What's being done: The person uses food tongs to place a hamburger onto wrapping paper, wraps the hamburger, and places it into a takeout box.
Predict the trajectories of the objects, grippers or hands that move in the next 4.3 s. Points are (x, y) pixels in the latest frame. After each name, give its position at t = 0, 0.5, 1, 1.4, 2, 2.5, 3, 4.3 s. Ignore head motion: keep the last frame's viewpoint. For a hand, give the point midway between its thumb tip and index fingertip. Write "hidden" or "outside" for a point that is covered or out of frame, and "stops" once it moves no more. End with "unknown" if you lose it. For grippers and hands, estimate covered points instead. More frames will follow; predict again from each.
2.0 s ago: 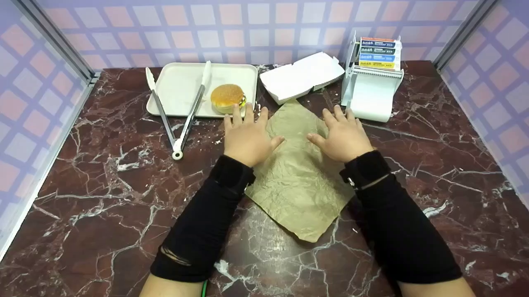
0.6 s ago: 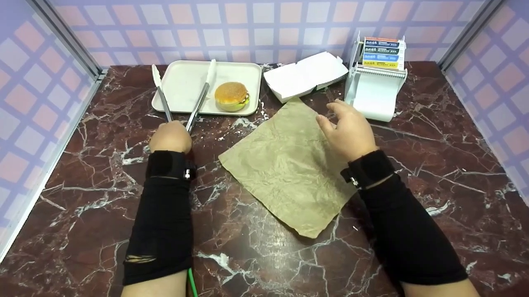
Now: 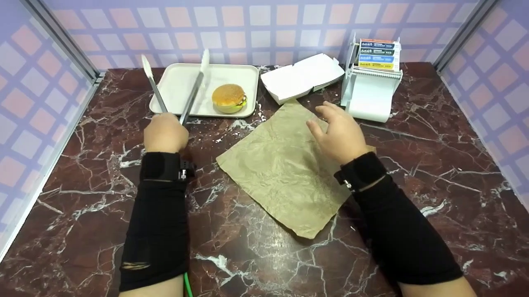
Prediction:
metal food tongs with white tips: (190, 101) (273, 79) (278, 79) (297, 78) (249, 102) (253, 112) (252, 117) (326, 149)
hamburger: (229, 98) (229, 98) (229, 98) (229, 98) (229, 98) (229, 98) (227, 98) (279, 129)
left hand: (177, 127) (233, 103) (263, 118) (270, 140) (244, 170) (244, 169) (244, 169) (242, 162)
right hand: (308, 112) (277, 99) (262, 110) (277, 109) (273, 115) (275, 125) (274, 128) (353, 148)

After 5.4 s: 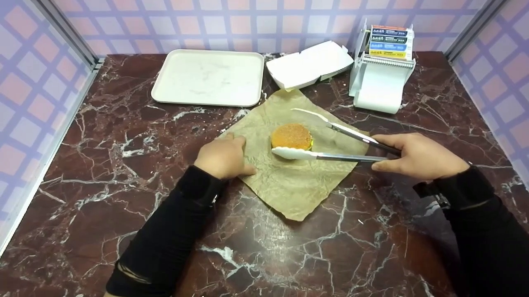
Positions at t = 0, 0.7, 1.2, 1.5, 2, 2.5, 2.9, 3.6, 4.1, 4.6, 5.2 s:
metal food tongs with white tips: (335, 157) (283, 100) (288, 101) (283, 98) (249, 93) (218, 92) (218, 95) (219, 96) (219, 97) (217, 94) (215, 95)
left hand: (248, 153) (269, 133) (264, 121) (248, 111) (212, 96) (191, 97) (191, 100) (188, 93) (198, 97) (195, 99) (240, 115)
right hand: (366, 148) (322, 127) (273, 135) (270, 137) (296, 137) (329, 133) (328, 134) stops

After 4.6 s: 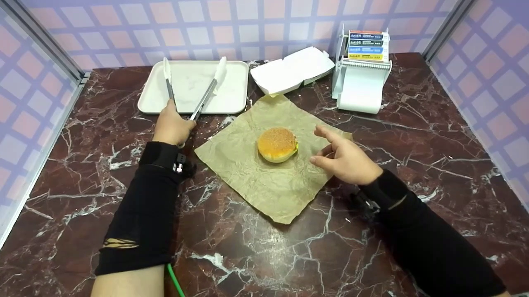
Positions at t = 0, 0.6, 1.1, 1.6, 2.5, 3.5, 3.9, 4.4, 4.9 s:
hamburger: (277, 144) (277, 144) (279, 147) (286, 157) (283, 147) stops
brown wrapping paper: (276, 165) (276, 165) (280, 167) (288, 177) (288, 178) (288, 175) (287, 169) (288, 165) (285, 163)
left hand: (181, 108) (226, 122) (253, 154) (259, 162) (260, 162) unknown
right hand: (310, 140) (310, 140) (313, 136) (313, 114) (287, 104) (278, 101) (279, 100) (281, 113) (283, 133)

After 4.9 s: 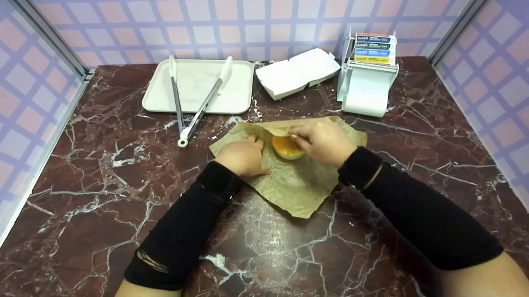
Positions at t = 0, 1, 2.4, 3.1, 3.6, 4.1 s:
brown wrapping paper: (289, 165) (285, 159) (295, 159) (297, 161) (298, 159) (301, 158)
left hand: (264, 152) (261, 158) (293, 143) (296, 144) (293, 141) (297, 149)
right hand: (287, 134) (287, 155) (301, 145) (302, 154) (305, 202) (302, 197)

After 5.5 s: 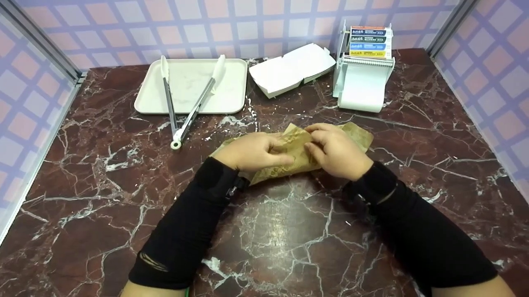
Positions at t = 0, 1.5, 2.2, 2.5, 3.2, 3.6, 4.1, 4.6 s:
brown wrapping paper: (296, 153) (285, 153) (284, 152) (281, 151) (275, 150) (272, 151) stops
left hand: (289, 151) (279, 139) (277, 144) (270, 150) (256, 144) (226, 135) (225, 145) (223, 138)
right hand: (304, 146) (289, 148) (288, 149) (286, 147) (283, 144) (282, 145) (274, 139) (274, 139)

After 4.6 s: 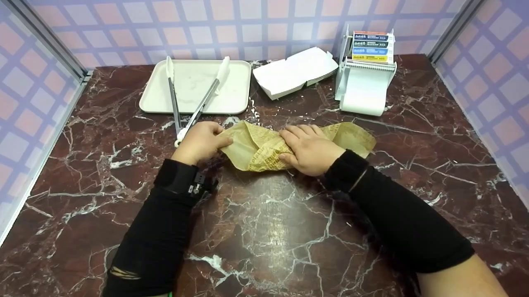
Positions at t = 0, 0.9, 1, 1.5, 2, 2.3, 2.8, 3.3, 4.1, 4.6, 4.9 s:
brown wrapping paper: (272, 149) (273, 149) (273, 148) (274, 148) (284, 147) (285, 146) (295, 140) (304, 141) (298, 145) (299, 144) (306, 149)
left hand: (227, 138) (245, 115) (239, 113) (257, 109) (272, 119) (280, 124) (284, 128) (292, 133) (295, 141) (298, 141) (299, 142)

